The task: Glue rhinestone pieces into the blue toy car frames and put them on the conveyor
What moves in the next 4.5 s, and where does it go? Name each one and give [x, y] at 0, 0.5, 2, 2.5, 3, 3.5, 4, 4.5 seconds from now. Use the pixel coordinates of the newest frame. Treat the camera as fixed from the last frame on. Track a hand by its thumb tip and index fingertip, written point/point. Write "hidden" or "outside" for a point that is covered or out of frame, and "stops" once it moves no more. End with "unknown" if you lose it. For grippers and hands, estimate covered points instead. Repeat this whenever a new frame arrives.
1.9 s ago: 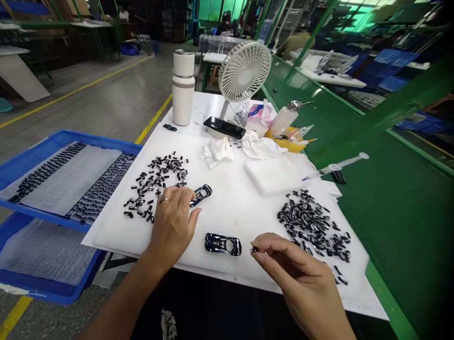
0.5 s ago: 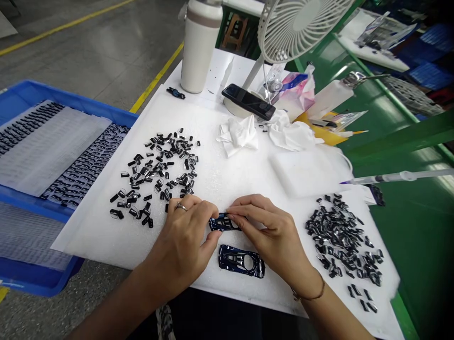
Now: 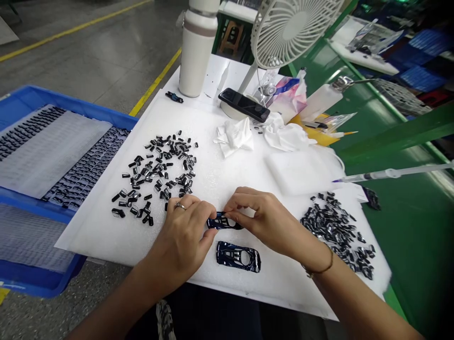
blue toy car frame: [223, 221] [223, 223] [231, 229] [231, 229] [231, 229] [231, 229] [231, 229] [233, 221]
small black rhinestone piece: hidden hidden hidden [195, 195] [258, 275] [290, 321] [334, 320] [297, 257]
left hand: [209, 222]/[215, 219] [209, 223]/[215, 222] [181, 196]/[190, 195] [187, 198]/[197, 193] [240, 266]/[230, 251] [286, 306]/[284, 329] [238, 284]/[241, 302] [223, 227]/[228, 224]
right hand: [229, 211]/[227, 218] [229, 214]/[230, 219] [301, 281]/[292, 277] [305, 296]/[292, 288] [291, 300]/[281, 286] [294, 323]/[303, 337] [345, 314]/[340, 320] [302, 263]/[294, 250]

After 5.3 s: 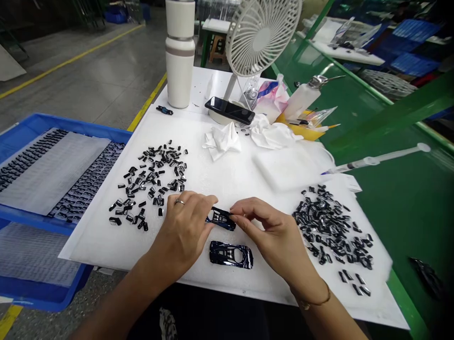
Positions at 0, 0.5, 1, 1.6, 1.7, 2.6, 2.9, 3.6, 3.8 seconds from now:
blue toy car frame: [221, 219] [216, 214] [213, 214] [220, 225] [226, 230] outside hidden hidden outside
small black rhinestone piece: [231, 214] [216, 208] hidden hidden hidden hidden hidden hidden hidden
left hand: [209, 216]/[218, 200] [212, 218]/[212, 200] [211, 219]/[212, 201] [215, 229]/[223, 214] [227, 246]/[218, 210] outside outside outside outside
right hand: [232, 214]/[230, 217] [219, 207]/[215, 210] [217, 206]/[214, 212] [228, 213]/[222, 215] [237, 224]/[235, 226] outside outside unknown

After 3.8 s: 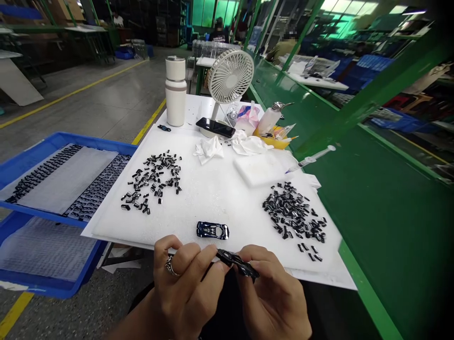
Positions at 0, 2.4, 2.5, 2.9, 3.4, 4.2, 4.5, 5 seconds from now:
blue toy car frame: [236, 263] hidden [428, 299] [428, 299] [428, 299] hidden hidden hidden
blue toy car frame: hidden [341, 243] [250, 204] [224, 196] [225, 194] [217, 193] [216, 192] [212, 188]
clear glue syringe: [312, 159] [312, 159] [312, 159] [312, 159] [307, 156] [306, 156] [339, 155] [261, 188]
left hand: [216, 257]/[218, 269] [203, 239]/[209, 224] [205, 229]/[209, 214] [205, 207]/[214, 193] [210, 205]/[218, 199] [207, 205]/[213, 199] [209, 204]/[212, 199] [206, 203]/[207, 199]
right hand: [242, 269]/[255, 266] [348, 250]/[361, 227] [254, 214]/[258, 198] [237, 210]/[231, 191] [298, 155]/[299, 150] [294, 152]/[294, 156] [311, 153]/[320, 147] [286, 163]/[260, 190]

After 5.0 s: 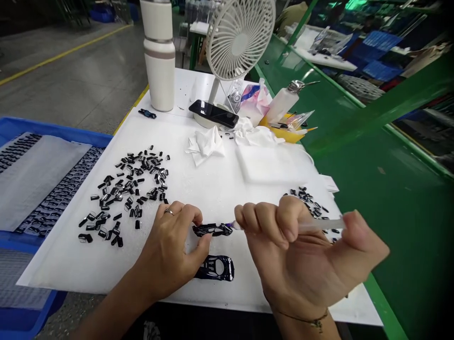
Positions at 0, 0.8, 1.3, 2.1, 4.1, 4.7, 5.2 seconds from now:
clear glue syringe: [291, 225] [265, 215] [268, 221] [281, 234] hidden [324, 160] [328, 162]
left hand: [202, 231]/[202, 226] [202, 227]/[203, 224] [202, 229]/[204, 225] [201, 239]/[206, 250] [196, 237]/[204, 250] [199, 235]/[205, 238] [198, 232]/[205, 235]
right hand: [371, 204]/[297, 238] [310, 193]/[270, 225] [312, 202]/[267, 232] [332, 213]/[294, 242] unknown

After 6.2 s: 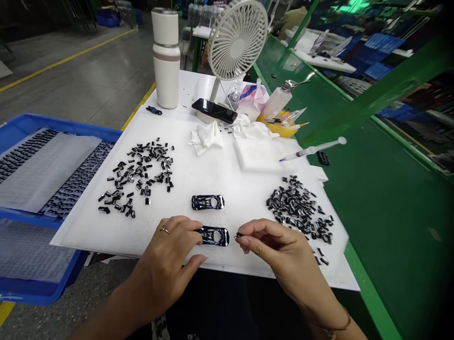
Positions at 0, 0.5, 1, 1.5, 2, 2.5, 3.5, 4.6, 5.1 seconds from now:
small black rhinestone piece: [238, 236] [217, 227] [209, 227] hidden hidden hidden hidden hidden hidden
small black rhinestone piece: hidden hidden hidden hidden hidden [145, 201] [222, 260] hidden [247, 245]
left hand: [199, 249]/[202, 243] [198, 237]/[201, 234] [199, 236]/[200, 232] [198, 238]/[199, 237] [159, 228]/[160, 227] [145, 202]/[146, 200] [213, 264]/[217, 278] [226, 283]/[227, 296] [206, 257]/[207, 256]
right hand: [239, 236]/[239, 236] [221, 228]/[217, 229] [214, 227]/[208, 228] [214, 226]/[215, 234] [233, 227]/[230, 222] [248, 242]/[243, 236] [227, 260]/[220, 266] [240, 291]/[234, 295] [251, 246]/[247, 248]

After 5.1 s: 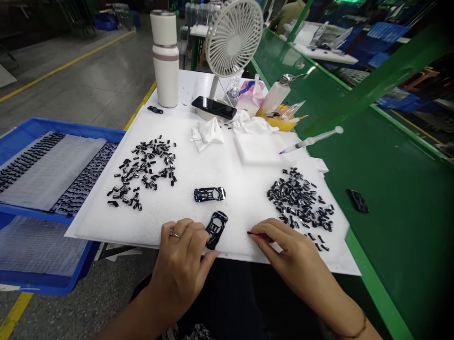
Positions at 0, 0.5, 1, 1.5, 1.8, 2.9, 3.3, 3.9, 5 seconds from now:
blue toy car frame: [215, 230] [216, 230] [214, 229] [215, 232] [215, 231] [243, 283] [241, 289] [237, 283] [247, 282]
small black rhinestone piece: [249, 232] [226, 224] [212, 220] hidden hidden hidden hidden hidden hidden
left hand: [210, 244]/[211, 242] [208, 234]/[211, 225] [213, 230]/[204, 223] [211, 229]/[205, 223] [210, 236]/[205, 222] [223, 282]/[231, 279] [228, 287]/[230, 291] [221, 280]/[232, 279] [224, 285]/[232, 281]
right hand: [254, 233]/[250, 235] [231, 226]/[231, 228] [217, 221]/[214, 223] [215, 219]/[214, 225] [217, 223]/[213, 222] [257, 281]/[264, 301] [260, 287]/[270, 330] [253, 283]/[247, 292] [254, 284]/[260, 290]

